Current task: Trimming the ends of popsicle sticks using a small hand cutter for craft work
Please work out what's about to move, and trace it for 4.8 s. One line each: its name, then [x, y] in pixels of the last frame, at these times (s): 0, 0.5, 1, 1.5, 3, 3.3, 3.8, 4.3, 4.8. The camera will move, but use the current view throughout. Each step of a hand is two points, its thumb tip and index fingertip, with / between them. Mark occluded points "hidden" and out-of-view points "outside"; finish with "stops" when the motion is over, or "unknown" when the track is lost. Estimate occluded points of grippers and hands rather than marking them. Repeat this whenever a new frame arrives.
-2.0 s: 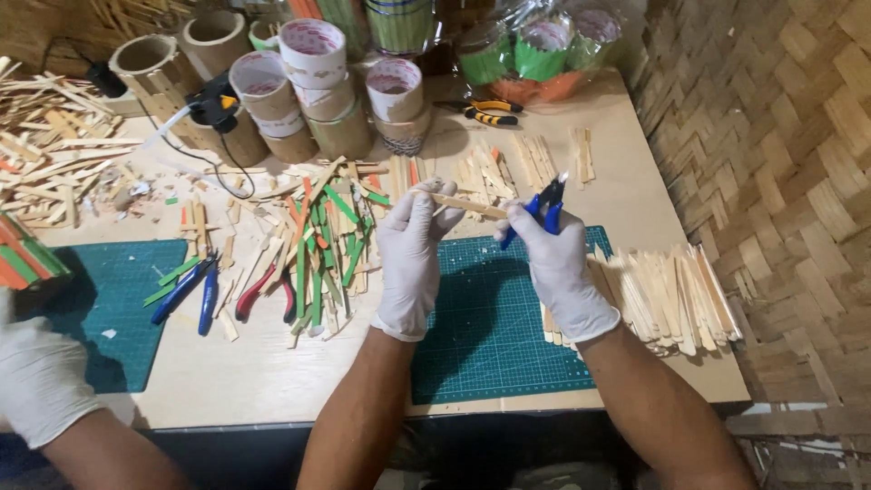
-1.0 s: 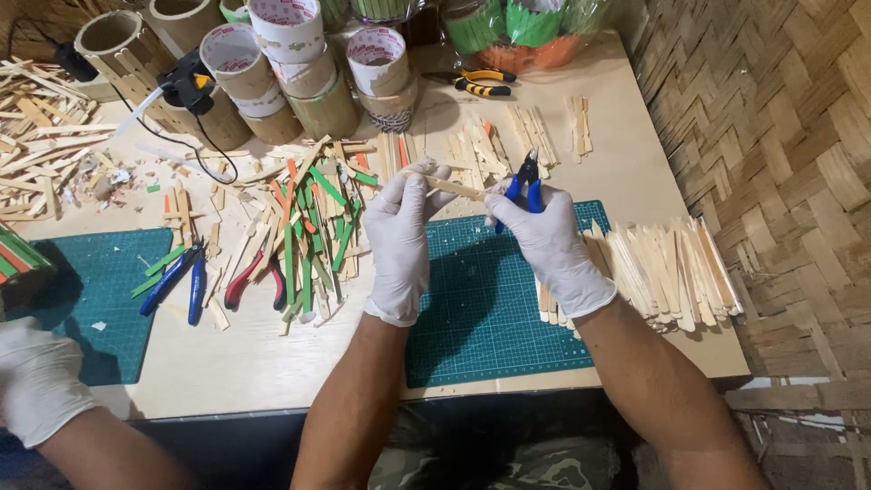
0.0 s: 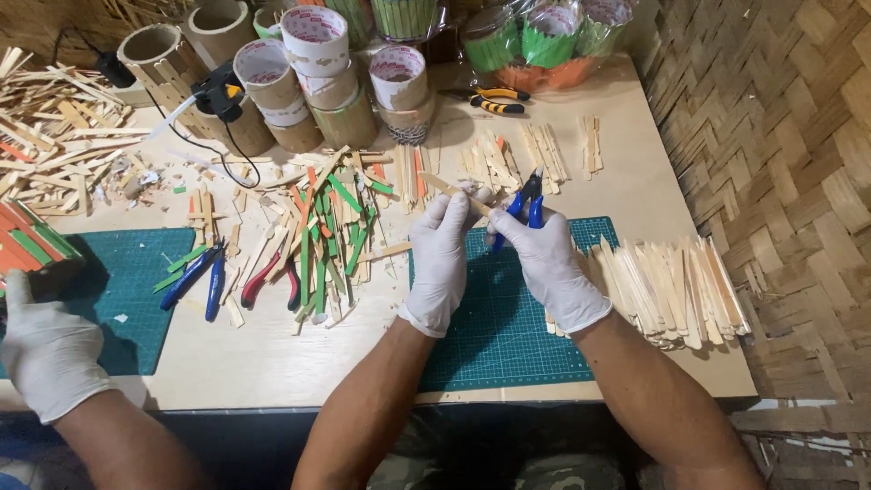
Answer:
blue-handled hand cutter: [527, 203] [562, 179] [562, 187] [517, 215] [494, 237] stops
plain wooden popsicle stick: [459, 196] [513, 211] [513, 214] [486, 201] [472, 208] [479, 201] [474, 204] [472, 203] [479, 201]
left hand: [459, 186]/[469, 198] [519, 230]/[523, 244] [506, 227]/[515, 225] [478, 217]/[482, 220] [462, 221]/[463, 223] stops
right hand: [488, 213]/[495, 216] [518, 189]/[530, 189] [518, 193]/[523, 200] [488, 217]/[496, 242] [471, 233]/[503, 263] [477, 234]/[501, 260] [470, 238]/[493, 263] [464, 248]/[497, 263] [484, 229]/[503, 252]

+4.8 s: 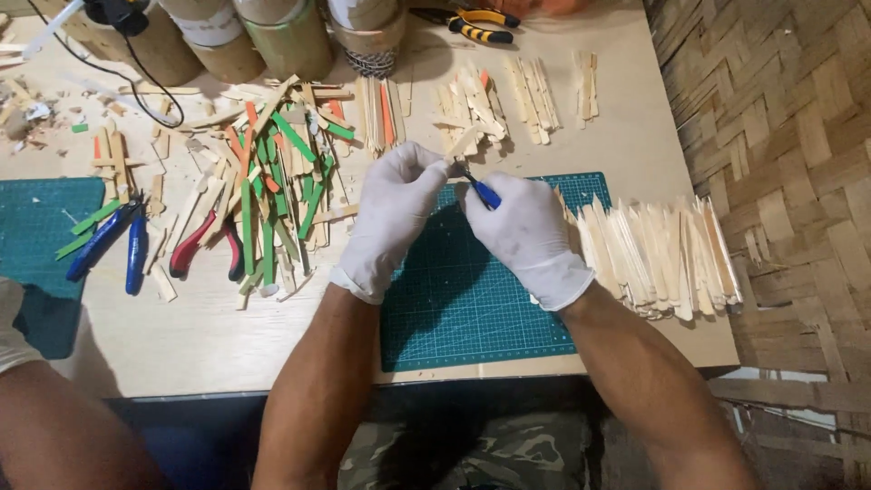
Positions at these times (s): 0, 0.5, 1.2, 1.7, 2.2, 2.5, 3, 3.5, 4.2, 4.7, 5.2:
blue-handled hand cutter: [480, 188] [482, 187] [504, 192] [505, 195] [507, 197] [505, 197] [504, 197] [506, 190] [510, 183] [538, 146] [567, 129]
plain wooden popsicle stick: [460, 147] [463, 145] [466, 167] [468, 179] [473, 184] [471, 184] [472, 185] [473, 182] [463, 168] [477, 175] [476, 170]
left hand: [443, 171]/[447, 175] [448, 172]/[453, 173] [454, 184]/[455, 189] [451, 199]/[454, 197] [456, 196]/[452, 200] [462, 197]/[454, 201] [455, 202]/[456, 200] [461, 201]/[457, 203] [446, 186]/[454, 189] [464, 190]/[468, 194] [421, 142]/[431, 167]
right hand: [465, 181]/[487, 207] [472, 179]/[492, 205] [483, 204]/[489, 189] [486, 209]/[488, 192] [490, 209]/[486, 182] [489, 208]/[496, 188] [485, 205]/[509, 201] [493, 185]/[507, 179] [497, 191]/[504, 155] [494, 161]/[495, 161] [523, 138]/[530, 138]

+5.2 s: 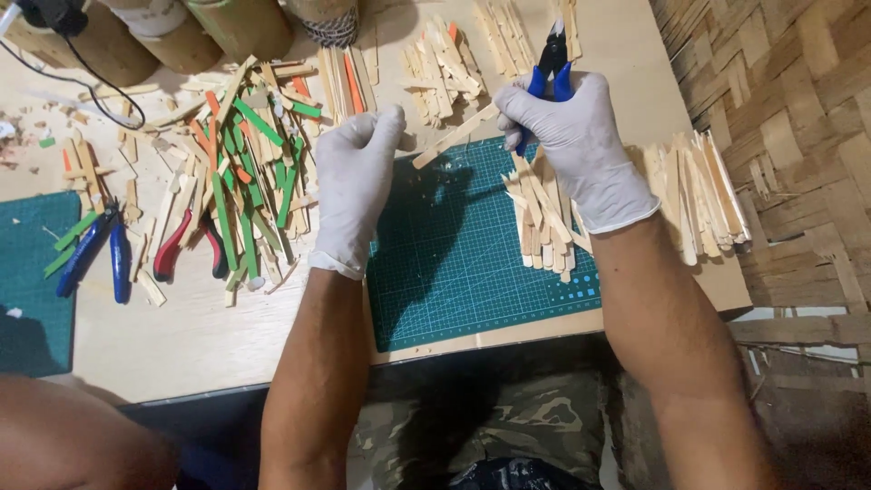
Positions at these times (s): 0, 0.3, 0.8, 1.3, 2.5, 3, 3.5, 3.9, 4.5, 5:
blue-handled hand cutter: [550, 76] [560, 68] [562, 65] [569, 64] [475, 150] [470, 155] stops
plain wooden popsicle stick: [457, 135] [469, 122] [472, 118] [474, 118] [456, 77] [456, 82] [459, 84] [458, 87] stops
left hand: [393, 112]/[408, 138] [416, 126]/[426, 106] [432, 144]/[439, 136] [437, 148]/[441, 145] [421, 132]/[425, 134] [425, 131]/[425, 135] [425, 133]/[427, 136] [428, 135]/[429, 136] [427, 139]/[429, 138] [419, 136]/[423, 135]
right hand: [503, 93]/[511, 93] [510, 85]/[517, 92] [508, 85]/[517, 88] [516, 81]/[526, 86] [449, 148]/[473, 158] [445, 152]/[469, 163] [444, 153]/[466, 164] [451, 156]/[470, 162] [455, 153]/[473, 172] [456, 162]/[471, 169]

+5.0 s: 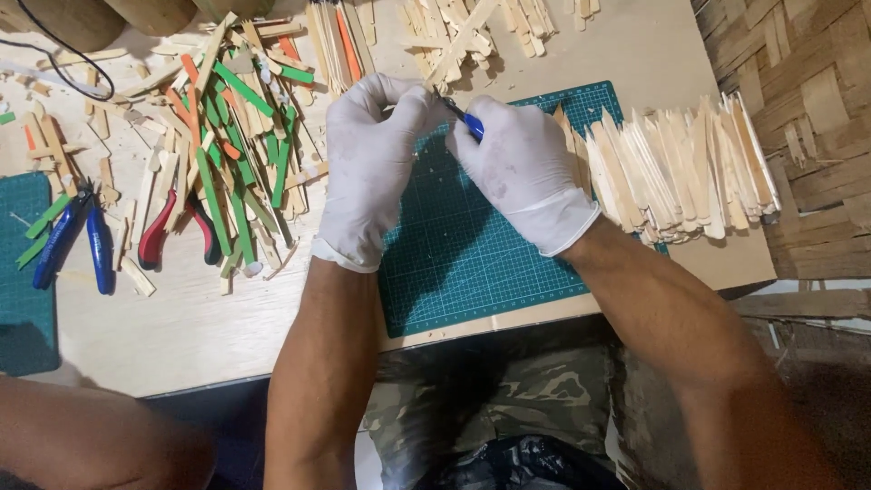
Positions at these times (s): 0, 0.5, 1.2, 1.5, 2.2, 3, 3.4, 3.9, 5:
blue-handled hand cutter: [468, 121] [484, 123] stops
plain wooden popsicle stick: [460, 44] [463, 61] [471, 77] [471, 80] [476, 90] stops
left hand: [420, 98]/[425, 97] [418, 112]/[418, 110] [422, 123]/[424, 119] [422, 126]/[423, 122] [431, 128]/[429, 127] [430, 125]/[429, 122] [434, 128]/[431, 125] [426, 124]/[426, 124] [429, 124]/[427, 127]
right hand: [460, 127]/[476, 135] [467, 137]/[485, 123] [470, 144]/[479, 118] [470, 149]/[476, 108] [468, 146]/[476, 120] [468, 142]/[480, 129] [468, 141]/[492, 132] stops

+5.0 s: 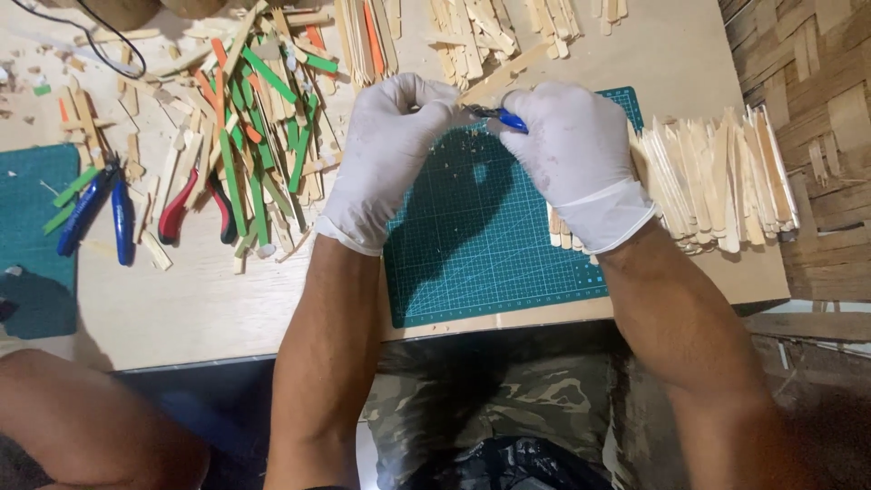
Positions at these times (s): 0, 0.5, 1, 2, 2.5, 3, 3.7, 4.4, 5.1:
blue-handled hand cutter: [505, 117] [506, 113] [505, 115] [498, 106] [510, 98] [620, 20] [627, 16] [597, 34] [589, 30]
plain wooden popsicle stick: [501, 76] [508, 67] [503, 74] [505, 66] [510, 47] [511, 38] [503, 42] [470, 39] [467, 34]
left hand: [454, 107]/[452, 111] [453, 104]/[454, 105] [455, 107]/[454, 102] [457, 104]/[455, 106] [450, 95]/[457, 90] [453, 89]/[458, 88] [490, 75]/[471, 32] [453, 31]/[456, 57] [454, 30]/[455, 28]
right hand: [498, 127]/[514, 119] [505, 120]/[516, 107] [508, 124]/[517, 116] [501, 107]/[520, 95] [504, 100]/[519, 57] [584, 9]/[567, 10] [562, 2]/[568, 13] [524, 21]/[532, 24] [534, 12]/[544, 20]

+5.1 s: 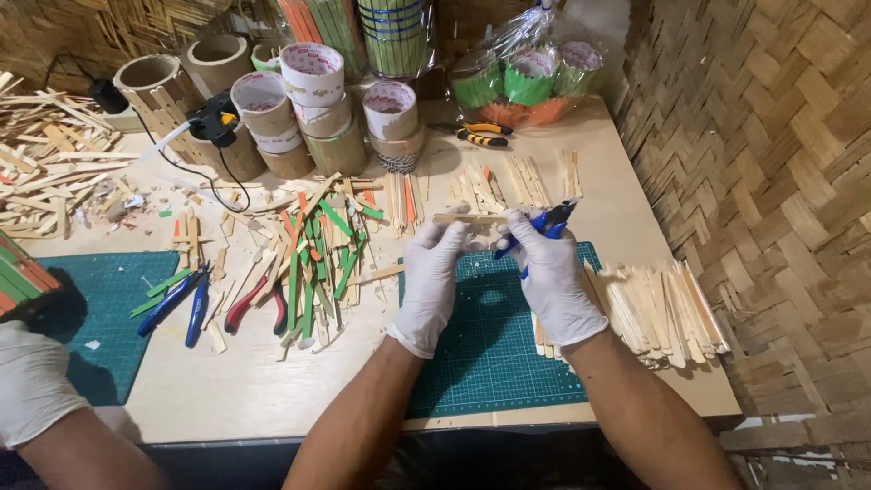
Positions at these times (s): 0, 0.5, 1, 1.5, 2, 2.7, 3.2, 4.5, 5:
blue-handled hand cutter: [547, 223] [527, 230] [551, 222] [562, 217] [578, 214] [567, 219] [562, 220] [481, 251] [482, 256]
plain wooden popsicle stick: [472, 219] [453, 217] [495, 253] [505, 243] [512, 232] [508, 235] [502, 227] [463, 201] [467, 209]
left hand: [465, 217]/[465, 216] [445, 206]/[452, 213] [506, 257]/[505, 262] [509, 266]/[496, 235] [499, 260]/[491, 245] [489, 244]/[500, 245] [480, 241]/[489, 249] [442, 225]/[449, 227] [448, 226]/[455, 229]
right hand: [513, 211]/[520, 216] [487, 220]/[494, 222] [501, 228]/[512, 217] [517, 215]/[528, 220] [536, 206]/[545, 211] [523, 212]/[529, 216] [514, 215]/[522, 208] [473, 259]/[473, 252] [475, 265]/[472, 243]

